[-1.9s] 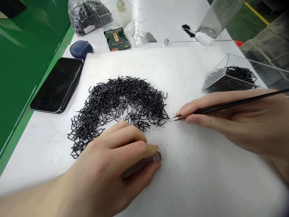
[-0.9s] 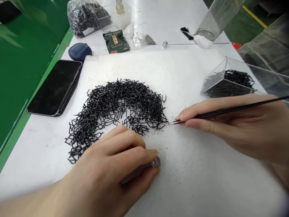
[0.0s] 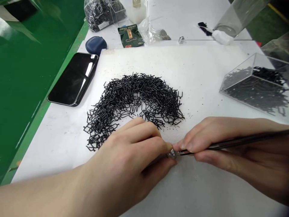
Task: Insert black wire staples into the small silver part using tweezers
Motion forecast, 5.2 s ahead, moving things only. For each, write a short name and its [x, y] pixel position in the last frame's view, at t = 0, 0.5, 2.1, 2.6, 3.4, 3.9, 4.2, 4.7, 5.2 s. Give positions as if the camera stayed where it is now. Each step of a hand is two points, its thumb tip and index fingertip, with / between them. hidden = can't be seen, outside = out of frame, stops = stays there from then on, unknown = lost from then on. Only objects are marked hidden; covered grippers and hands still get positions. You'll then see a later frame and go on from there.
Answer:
black tweezers: [237, 142] [236, 141] [235, 141] [252, 146] [249, 165] stops
small silver metal part: [173, 154] [171, 154] [172, 154] [171, 154] [170, 154] [170, 154] [171, 155] [169, 140] [167, 131]
black wire staple: hidden hidden hidden hidden hidden [172, 83] [184, 79] [203, 105] [183, 126]
left hand: [174, 154]/[168, 162] [169, 149]/[167, 157] [168, 150]/[167, 157] [167, 152]/[171, 153] [169, 154]/[171, 153] [167, 154]/[173, 154] [167, 157]/[175, 158] [168, 152]/[183, 140] [171, 153]/[179, 130]
right hand: [186, 155]/[185, 157] [188, 157]/[188, 160] [188, 154]/[187, 158] [230, 122]/[211, 125] [167, 103]/[161, 109] [171, 78]/[173, 87] [183, 77]/[182, 86] [198, 110]/[201, 84] [193, 126]/[195, 137]

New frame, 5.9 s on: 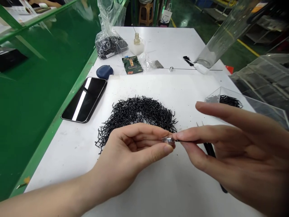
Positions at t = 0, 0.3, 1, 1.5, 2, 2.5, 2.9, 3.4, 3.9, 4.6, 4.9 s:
small silver metal part: [169, 140] [168, 142] [169, 143] [169, 143] [169, 143] [170, 147] [170, 147] [171, 147] [170, 145] [168, 141] [165, 139]
black wire staple: [177, 140] [176, 141] [176, 142] [176, 142] [177, 143] [180, 148] [180, 148] [182, 147] [181, 145] [178, 140] [188, 124]
left hand: [175, 152]/[178, 137] [175, 151]/[172, 136] [184, 150]/[173, 138] [184, 152]/[172, 141] [183, 151]/[172, 138] [190, 158]/[173, 143] [190, 159]/[171, 145] [192, 157]/[173, 143] [186, 158]/[171, 140] [186, 157]/[172, 137] [174, 148]/[176, 131]
right hand: [180, 144]/[195, 105] [182, 144]/[195, 104] [185, 140]/[183, 121] [184, 138]/[190, 126] [185, 140]/[192, 130] [185, 144]/[194, 142] [181, 147]/[195, 151] [183, 145]/[198, 148] [181, 143]/[197, 143] [176, 144]/[200, 133] [184, 127]/[207, 112]

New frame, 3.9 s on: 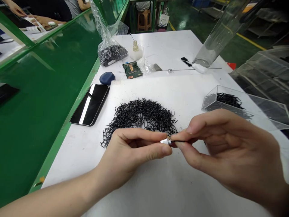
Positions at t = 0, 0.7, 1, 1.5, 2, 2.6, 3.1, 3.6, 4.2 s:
small silver metal part: [167, 142] [165, 138] [163, 136] [166, 150] [169, 161] stops
black wire staple: [178, 141] [174, 137] [184, 121] [187, 119] [185, 121] [185, 126] [187, 128] [186, 128] [235, 79]
left hand: [182, 152]/[168, 137] [182, 152]/[169, 134] [172, 144]/[172, 129] [168, 161]/[174, 168] [180, 179]/[187, 124] [168, 164]/[198, 129] [161, 160]/[196, 131] [164, 162]/[198, 131] [158, 166]/[188, 160]
right hand: [179, 140]/[190, 138] [174, 141]/[193, 128] [181, 125]/[200, 109] [184, 121]/[201, 105] [181, 124]/[199, 107] [183, 128]/[202, 120] [184, 130]/[207, 125] [185, 129]/[204, 125] [235, 75]/[243, 74]

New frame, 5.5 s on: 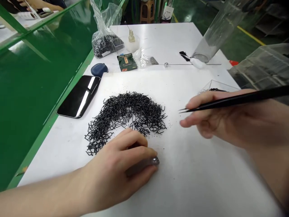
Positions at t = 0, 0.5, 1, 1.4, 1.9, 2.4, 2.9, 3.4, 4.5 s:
black tweezers: [237, 100] [187, 120] [185, 124] [189, 125] [187, 126] [186, 126] [186, 124] [186, 124] [181, 121]
left hand: [149, 158]/[158, 159] [150, 158]/[155, 164] [152, 157]/[153, 165] [152, 157]/[150, 169] [152, 159]/[149, 169] [152, 157]/[148, 169] [152, 157]/[152, 167] [153, 157]/[147, 171] [154, 159]/[148, 174]
right hand: [201, 91]/[181, 109] [168, 128]/[160, 131] [167, 138]/[159, 131] [171, 137]/[167, 132] [167, 136]/[164, 135] [166, 136]/[163, 136] [167, 135]/[165, 134] [166, 134]/[165, 132] [156, 141]/[156, 125]

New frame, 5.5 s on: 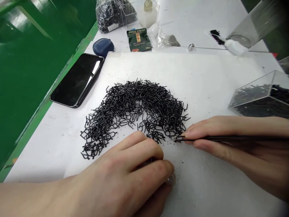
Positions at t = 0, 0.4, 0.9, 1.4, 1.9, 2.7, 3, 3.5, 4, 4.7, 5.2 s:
black tweezers: [237, 139] [243, 138] [245, 135] [241, 137] [243, 138] [253, 139] [254, 153] [238, 160] [237, 155] [237, 153] [246, 134]
small silver metal part: [171, 179] [172, 178] [170, 177] [171, 177] [170, 177] [171, 177] [168, 167] [169, 166] [169, 166] [169, 166] [167, 169]
left hand: [183, 180]/[172, 174] [172, 176]/[170, 184] [169, 173]/[168, 184] [168, 172]/[169, 182] [167, 173]/[170, 177] [185, 173]/[177, 155] [164, 163]/[170, 166] [163, 166]/[160, 176] [162, 165]/[162, 174] [162, 165]/[164, 170] [161, 164]/[164, 169]
right hand: [189, 144]/[183, 140] [188, 142]/[187, 141] [186, 139]/[186, 140] [185, 139]/[184, 140] [187, 139]/[187, 141] [176, 168]/[170, 132] [196, 168]/[193, 168] [187, 173]/[179, 168] [191, 170]/[184, 168] [192, 167]/[186, 164] [187, 145]/[187, 145]

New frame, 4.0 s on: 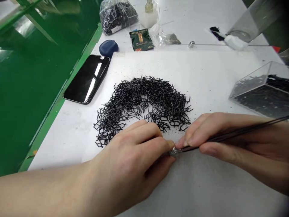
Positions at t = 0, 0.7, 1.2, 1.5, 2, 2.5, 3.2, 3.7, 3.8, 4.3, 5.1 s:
black tweezers: [235, 134] [234, 132] [242, 116] [239, 119] [238, 124] [238, 122] [235, 123] [237, 120] [237, 120] [243, 115] [235, 138]
small silver metal part: [174, 151] [174, 151] [173, 154] [173, 157] [173, 157] [173, 157] [174, 156] [173, 156] [173, 156] [171, 153] [172, 152]
left hand: [167, 150]/[168, 159] [168, 151]/[170, 156] [167, 150]/[170, 155] [181, 169]/[170, 153] [171, 157]/[169, 159] [169, 156]/[172, 161] [167, 154]/[166, 165] [164, 152]/[170, 160] [166, 153]/[169, 162] [168, 149]/[169, 154] [169, 150]/[169, 153]
right hand: [194, 153]/[188, 150] [195, 150]/[189, 145] [190, 131]/[190, 131] [188, 129]/[186, 128] [187, 132]/[187, 135] [188, 125]/[186, 131] [186, 131]/[187, 134] [186, 128]/[187, 133] [186, 129]/[187, 134] [196, 127]/[194, 130] [190, 151]/[188, 153]

